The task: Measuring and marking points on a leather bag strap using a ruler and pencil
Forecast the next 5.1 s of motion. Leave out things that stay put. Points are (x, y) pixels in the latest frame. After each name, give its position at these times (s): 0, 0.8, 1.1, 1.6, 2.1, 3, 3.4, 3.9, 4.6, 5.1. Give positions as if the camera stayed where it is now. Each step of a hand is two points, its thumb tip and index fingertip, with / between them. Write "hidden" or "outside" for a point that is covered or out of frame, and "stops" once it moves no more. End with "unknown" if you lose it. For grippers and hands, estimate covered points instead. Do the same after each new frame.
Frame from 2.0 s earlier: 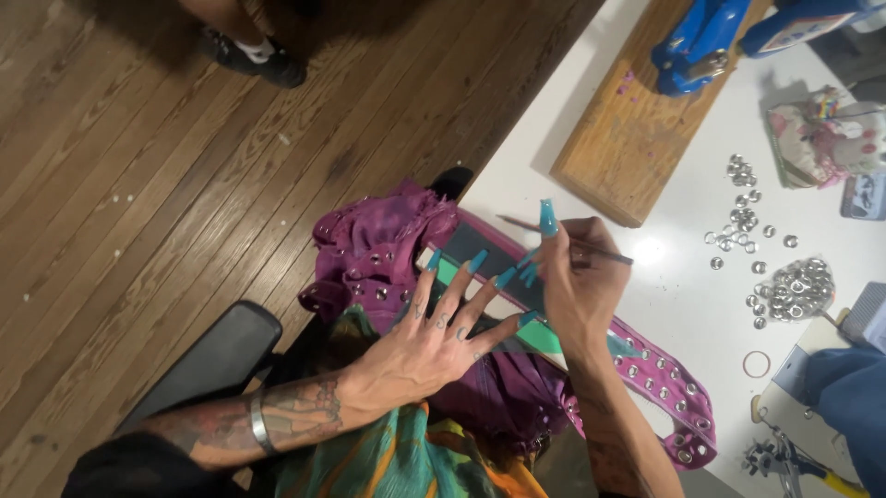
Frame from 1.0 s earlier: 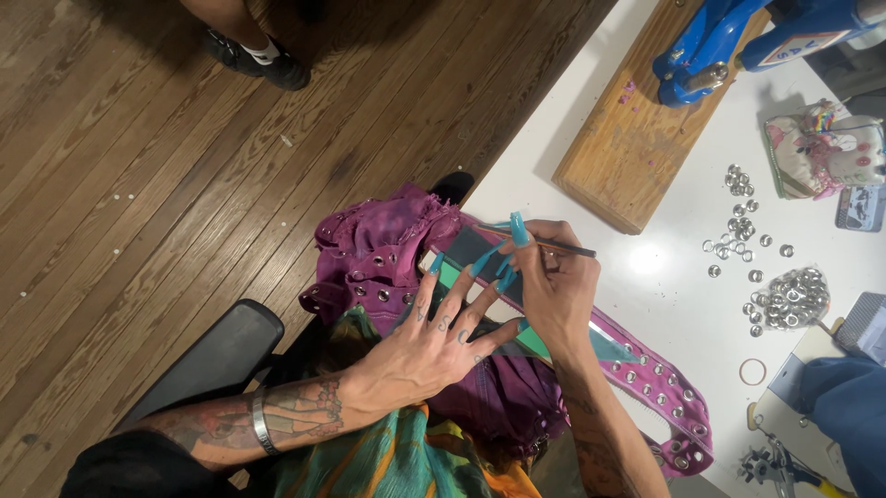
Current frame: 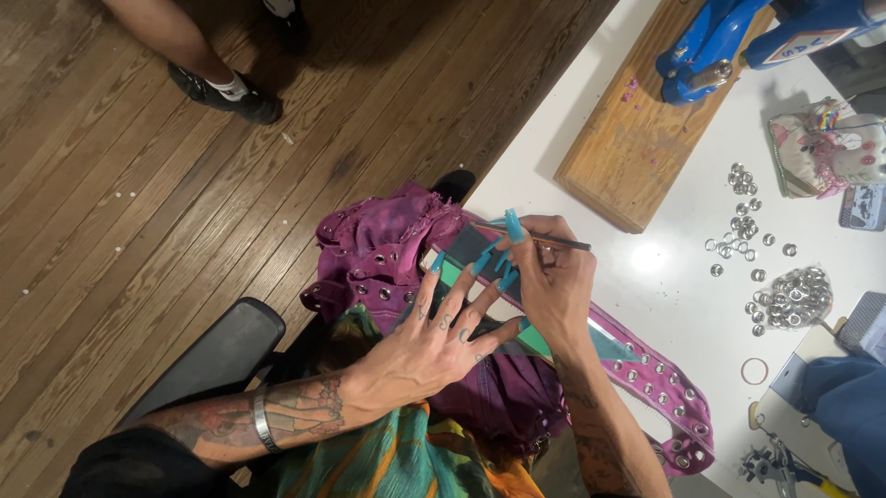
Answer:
green transparent triangular ruler: (489, 303) (490, 304) (491, 307) (490, 311) (500, 305) (498, 293) (495, 294) (497, 297) (511, 309) (519, 322)
orange and black pencil: (530, 234) (518, 248) (523, 250) (579, 246) (533, 239) (545, 227) (534, 229) (535, 226) (789, 398) (698, 413)
left hand: (486, 341)/(525, 317) (486, 343)/(528, 319) (488, 343)/(527, 320) (479, 343)/(526, 324) (486, 339)/(530, 320) (498, 332)/(535, 307) (497, 329)/(530, 307) (496, 336)/(532, 309) (497, 338)/(543, 326) (430, 350)/(549, 351)
right hand: (516, 226)/(511, 234) (501, 245)/(499, 243) (506, 245)/(502, 243) (582, 243)/(576, 251) (521, 248)/(507, 229) (519, 225)/(520, 222) (516, 224)/(511, 221) (514, 217)/(504, 239) (787, 387)/(795, 364) (634, 429)/(683, 390)

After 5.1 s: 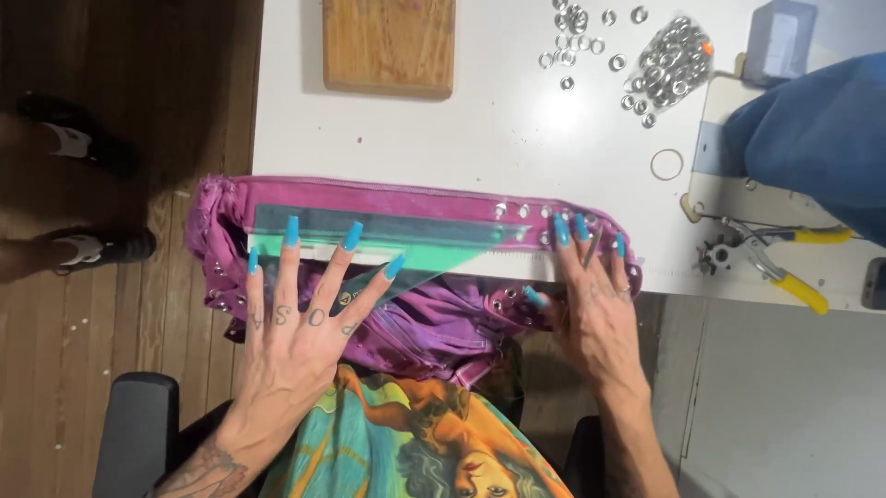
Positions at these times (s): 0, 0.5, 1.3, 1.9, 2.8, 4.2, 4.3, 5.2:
green transparent triangular ruler: (346, 259) (348, 257) (346, 254) (346, 253) (343, 256) (340, 252) (339, 253) (322, 260)
orange and black pencil: (592, 246) (593, 250) (581, 252) (579, 257) (579, 257) (578, 256) (578, 255) (565, 262)
left hand: (269, 334)/(387, 271) (334, 315)/(398, 272) (357, 306)/(398, 270) (358, 306)/(396, 269) (315, 312)/(391, 274) (331, 307)/(389, 271) (340, 308)/(389, 271) (267, 322)/(365, 273)
right hand: (550, 294)/(559, 233) (562, 289)/(550, 235) (533, 278)/(531, 240) (531, 279)/(529, 245) (528, 278)/(527, 243) (535, 279)/(526, 247) (533, 278)/(525, 246) (512, 291)/(515, 244)

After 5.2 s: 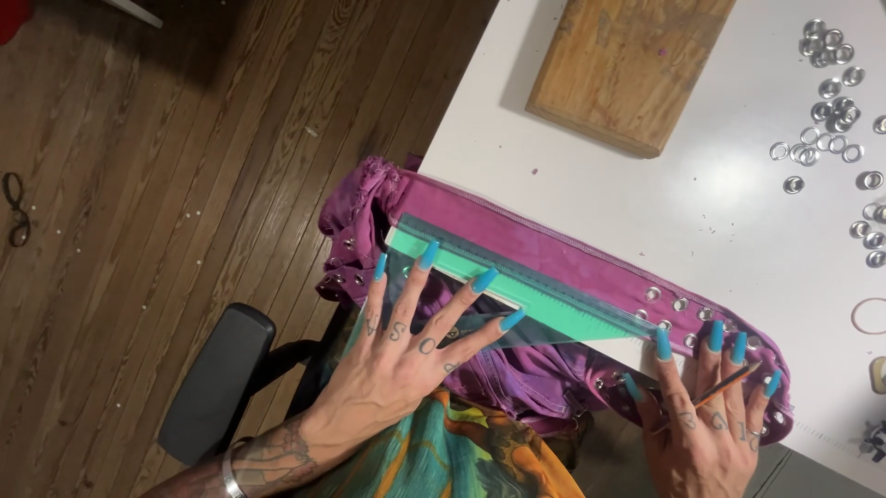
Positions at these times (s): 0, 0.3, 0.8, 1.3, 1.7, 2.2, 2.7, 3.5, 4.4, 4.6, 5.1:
green transparent triangular ruler: (467, 288) (465, 282) (481, 279) (483, 279) (487, 276) stops
orange and black pencil: (720, 386) (718, 387) (734, 381) (764, 371) (760, 347) (727, 327) (723, 337) (759, 333) (721, 333) (744, 337) (740, 339)
left hand: (391, 326)/(507, 320) (410, 329)/(510, 319) (480, 352)/(527, 321) (481, 339)/(534, 317) (488, 340)/(538, 316) (492, 344)/(537, 315) (486, 345)/(535, 320) (478, 340)/(537, 320) (482, 346)/(537, 321) (479, 339)/(541, 321) (474, 341)/(538, 322)
right hand: (636, 383)/(664, 339) (637, 378)/(664, 340) (665, 381)/(676, 344) (700, 421)/(775, 362) (760, 346)/(760, 347) (736, 318)/(720, 323) (729, 324)/(712, 333) (783, 332)/(763, 335) (724, 326)/(711, 329) (752, 327)/(733, 328) (749, 330)/(736, 331)

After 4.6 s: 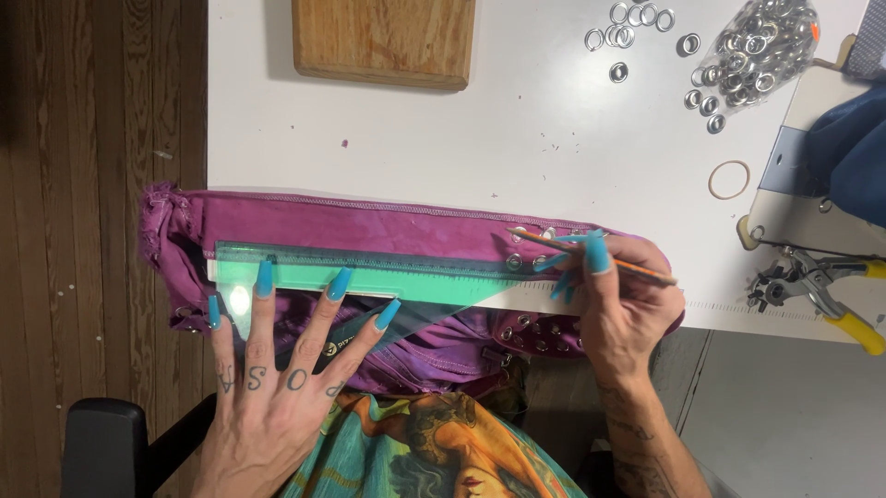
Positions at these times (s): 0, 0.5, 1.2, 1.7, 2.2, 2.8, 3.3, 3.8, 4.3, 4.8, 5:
orange and black pencil: (592, 257) (590, 261) (569, 270) (570, 276) (569, 274) (550, 293) (520, 282) (652, 243) (636, 228) (566, 270) (564, 271)
left hand: (333, 356)/(385, 316) (326, 361)/(383, 318) (341, 368)/(378, 322) (341, 369)/(377, 322) (330, 368)/(377, 324) (323, 374)/(372, 327) (303, 373)/(363, 328) (309, 379)/(367, 328) (265, 379)/(369, 326) (276, 371)/(370, 325) (292, 370)/(368, 326)
right hand: (596, 246)/(583, 251) (595, 249)/(586, 253) (573, 258)/(562, 268) (572, 257)/(561, 274) (569, 259)/(557, 271) (540, 289)/(547, 289) (503, 253)/(520, 280) (663, 235)/(645, 247) (648, 224)/(626, 222) (569, 257)/(545, 263) (565, 257)/(545, 266)

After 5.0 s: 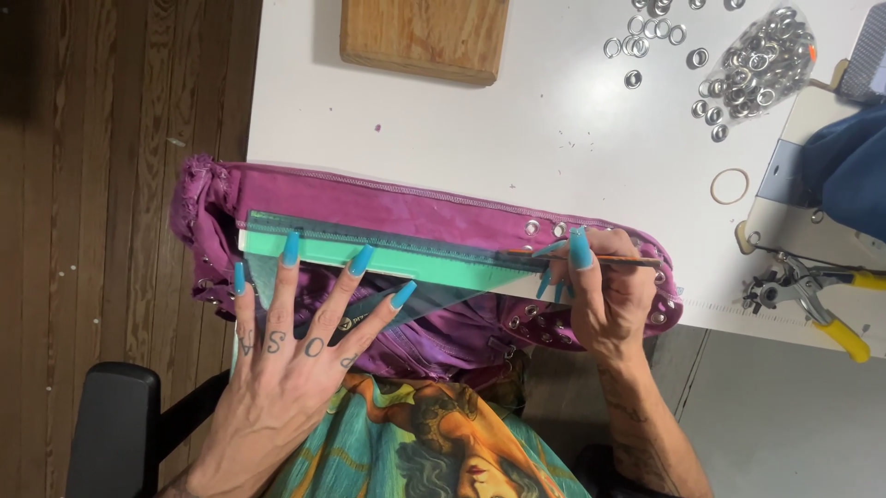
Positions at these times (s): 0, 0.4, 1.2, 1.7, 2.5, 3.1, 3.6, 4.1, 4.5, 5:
orange and black pencil: (581, 257) (570, 274) (592, 277) (560, 280) (549, 256) (543, 254) (512, 257) (575, 260) (540, 268) (526, 263)
left hand: (322, 337)/(397, 299) (317, 339)/(398, 299) (323, 343)/(398, 297) (341, 342)/(399, 297) (315, 339)/(393, 299) (330, 336)/(391, 298) (337, 346)/(389, 302) (300, 338)/(387, 300) (304, 334)/(386, 298) (311, 332)/(383, 298)
right hand: (583, 243)/(562, 253) (560, 259)/(559, 268) (599, 269)/(590, 271) (566, 272)/(563, 276) (551, 249)/(540, 255) (537, 242)/(534, 253) (489, 235)/(508, 273) (581, 251)/(562, 250) (538, 259)/(525, 261) (522, 255)/(514, 260)

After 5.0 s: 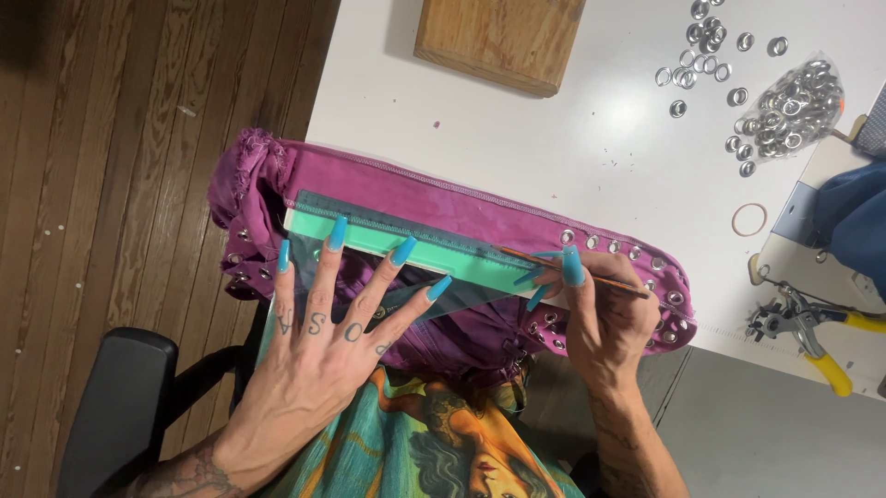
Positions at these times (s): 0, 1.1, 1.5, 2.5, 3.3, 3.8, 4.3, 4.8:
orange and black pencil: (573, 270) (650, 227) (762, 263) (602, 307) (562, 321) (545, 309) (570, 294) (573, 249)
left hand: (359, 316)/(435, 290) (343, 317)/(437, 286) (337, 318)/(439, 288) (400, 320)/(445, 282) (399, 322)/(445, 281) (397, 320)/(443, 281) (382, 314)/(441, 281) (359, 308)/(437, 280)
right hand: (572, 262)/(560, 266) (650, 231)/(648, 223) (777, 271)/(786, 266) (606, 313)/(605, 304) (559, 317)/(562, 316) (542, 317)/(601, 319) (574, 297)/(567, 287) (582, 237)/(567, 245)

